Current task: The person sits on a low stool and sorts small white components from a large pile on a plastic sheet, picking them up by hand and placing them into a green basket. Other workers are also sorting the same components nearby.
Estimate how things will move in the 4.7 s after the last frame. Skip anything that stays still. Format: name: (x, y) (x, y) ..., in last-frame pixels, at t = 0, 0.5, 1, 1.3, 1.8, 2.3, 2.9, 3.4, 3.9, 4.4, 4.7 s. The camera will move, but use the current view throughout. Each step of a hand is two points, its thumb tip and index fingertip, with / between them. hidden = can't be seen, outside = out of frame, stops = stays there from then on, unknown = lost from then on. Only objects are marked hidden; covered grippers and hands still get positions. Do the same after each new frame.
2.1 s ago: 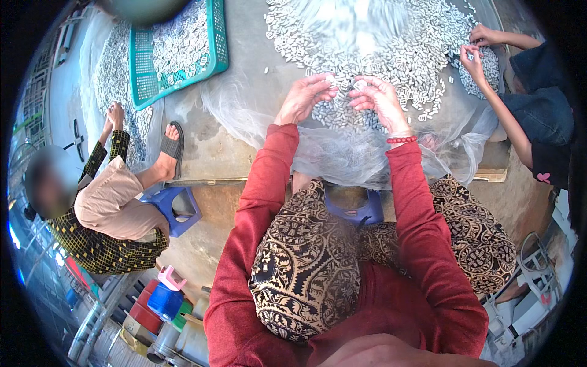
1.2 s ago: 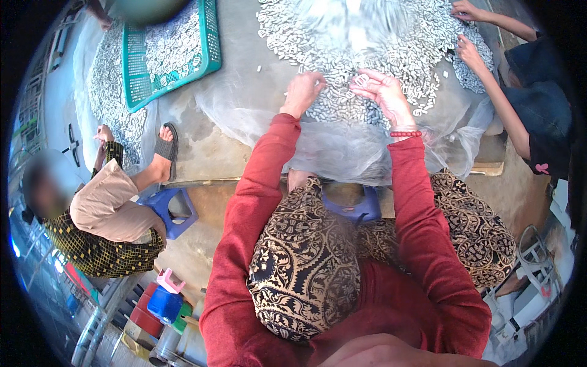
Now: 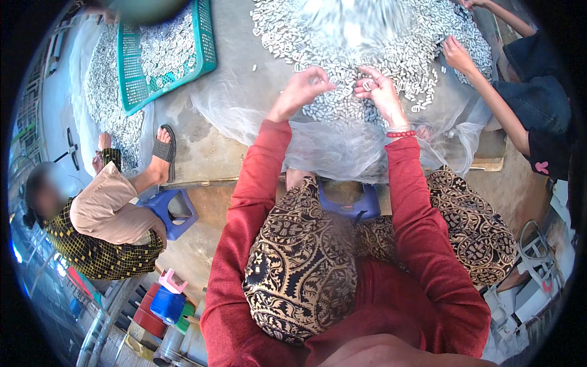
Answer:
handful of small white components: (315, 81) (312, 81) (310, 82) hidden hidden hidden (274, 74) (269, 72) (264, 69) (260, 67) hidden
handful of small white components: (369, 85) (364, 86) (375, 87) (392, 91) (387, 88) (382, 86) (378, 81) (374, 77) hidden hidden hidden
left hand: (329, 89)/(324, 87) (322, 88)/(310, 83) (319, 67)/(319, 69) (336, 83)/(335, 76) (310, 69)/(310, 71) (311, 79)/(307, 74) (278, 67)/(283, 60) (298, 72)/(304, 68) (312, 80)/(308, 76) (252, 56)/(263, 58) (297, 68)/(287, 70)
right hand: (368, 82)/(359, 71) (350, 89)/(353, 87) (385, 69)/(371, 74) (390, 69)/(377, 67) (344, 80)/(351, 75) (379, 67)/(374, 73) (351, 80)/(356, 75) (385, 73)/(365, 58) (332, 75)/(332, 64) (320, 82)/(324, 79) (336, 83)/(334, 85)

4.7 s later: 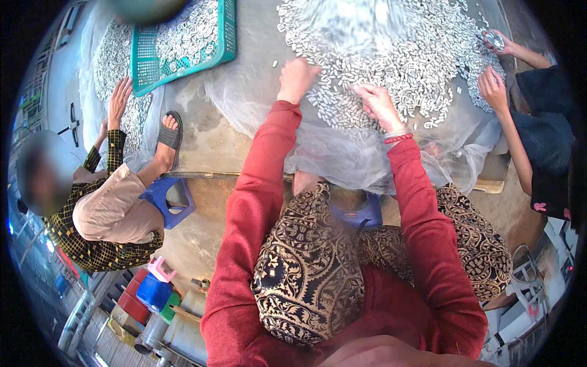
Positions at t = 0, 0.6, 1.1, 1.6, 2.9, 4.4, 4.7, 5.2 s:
left hand: (317, 70)/(307, 70) (317, 86)/(309, 84) (309, 84)/(303, 73) (303, 76)/(302, 68) (228, 23)/(246, 14) (303, 39)/(292, 31) (335, 87)/(328, 69) (347, 70)/(348, 74)
right hand: (356, 90)/(353, 91) (394, 92)/(385, 84) (383, 79)/(373, 84) (338, 89)/(334, 82) (362, 65)/(361, 53) (358, 77)/(352, 72) (391, 89)/(386, 81) (355, 95)/(362, 80)

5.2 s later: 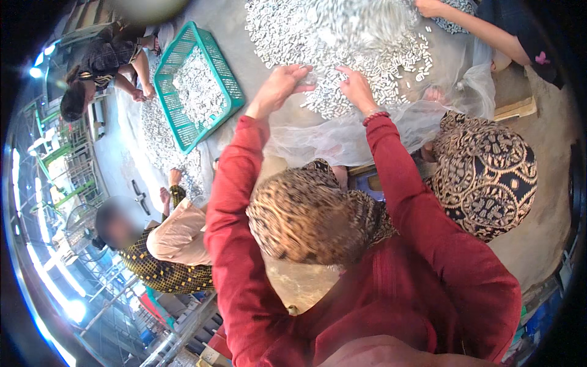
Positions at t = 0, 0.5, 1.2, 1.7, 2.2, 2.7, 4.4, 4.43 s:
handful of small white components: hidden hidden hidden hidden hidden (380, 78) (418, 67) (414, 67)
left hand: (305, 67)/(313, 69) (322, 82)/(319, 73) (323, 98)/(311, 100) (307, 78)/(314, 87) (315, 82)/(318, 86) (330, 79)/(323, 81) (369, 69)/(363, 61) (372, 78)/(366, 67)
right hand: (340, 82)/(339, 68) (345, 82)/(347, 84) (385, 86)/(383, 86) (390, 79)/(395, 74) (361, 88)/(368, 89) (379, 68)/(373, 67) (412, 55)/(412, 55) (408, 55)/(409, 56)

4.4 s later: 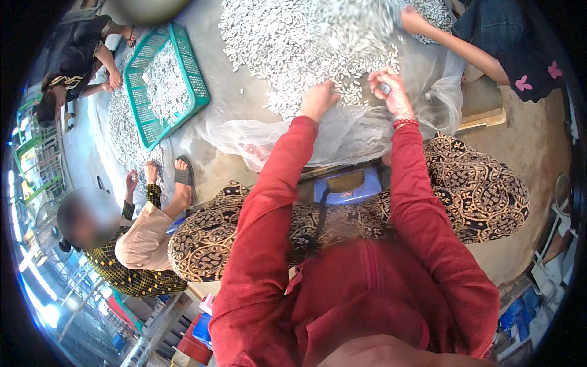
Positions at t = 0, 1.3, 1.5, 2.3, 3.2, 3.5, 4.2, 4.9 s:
handful of small white components: (385, 88) hidden hidden hidden (358, 81) hidden hidden (331, 80)
left hand: (339, 95)/(335, 83) (348, 128)/(351, 122) (348, 128)/(352, 122) (263, 102)/(264, 102) (309, 92)/(303, 86) (296, 96)/(294, 97) (298, 92)/(298, 96) (290, 96)/(300, 90)
right hand: (380, 76)/(381, 76) (359, 82)/(362, 80) (362, 83)/(363, 79) (328, 95)/(328, 88) (344, 72)/(341, 69) (338, 95)/(343, 79) (344, 93)/(349, 84) (328, 70)/(321, 68)

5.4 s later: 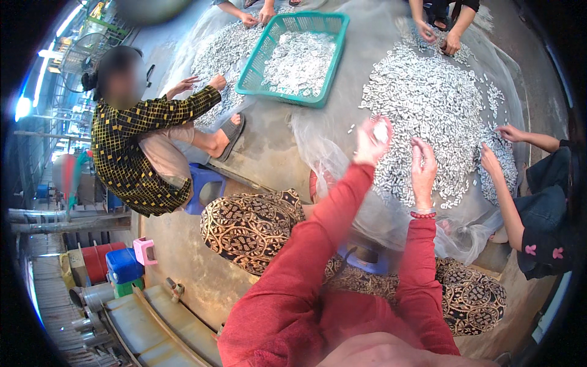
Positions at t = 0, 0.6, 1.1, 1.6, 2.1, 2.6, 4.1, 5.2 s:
left hand: (366, 118)/(376, 114) (363, 133)/(362, 127) (362, 144)/(363, 139) (385, 155)/(381, 154) (402, 165)/(397, 159) (394, 170)/(392, 169) (404, 171)/(403, 168) (394, 169)/(393, 165)
right hand: (417, 150)/(415, 141) (429, 160)/(428, 151) (385, 147)/(386, 133) (400, 176)/(402, 171) (430, 178)/(429, 177) (432, 197)/(437, 195) (418, 193)/(420, 190) (413, 188)/(416, 182)

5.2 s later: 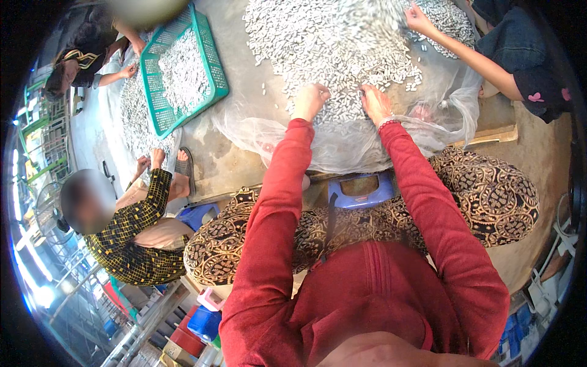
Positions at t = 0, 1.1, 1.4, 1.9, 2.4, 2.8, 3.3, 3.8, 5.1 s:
handful of small white components: hidden hidden hidden (332, 100) (203, 58) hidden hidden hidden hidden
left hand: (328, 93)/(326, 90) (327, 98)/(321, 95) (314, 82)/(313, 85) (322, 89)/(329, 84) (189, 60)/(188, 52) (271, 70)/(272, 64) (346, 97)/(346, 90) (328, 68)/(327, 67) (342, 106)/(334, 106)
right hand: (364, 96)/(363, 89) (351, 87)/(355, 81) (344, 84)/(346, 91) (332, 70)/(325, 64) (343, 46)/(339, 37) (402, 79)/(409, 74) (355, 90)/(362, 87) (357, 96)/(363, 85) (364, 71)/(368, 74)

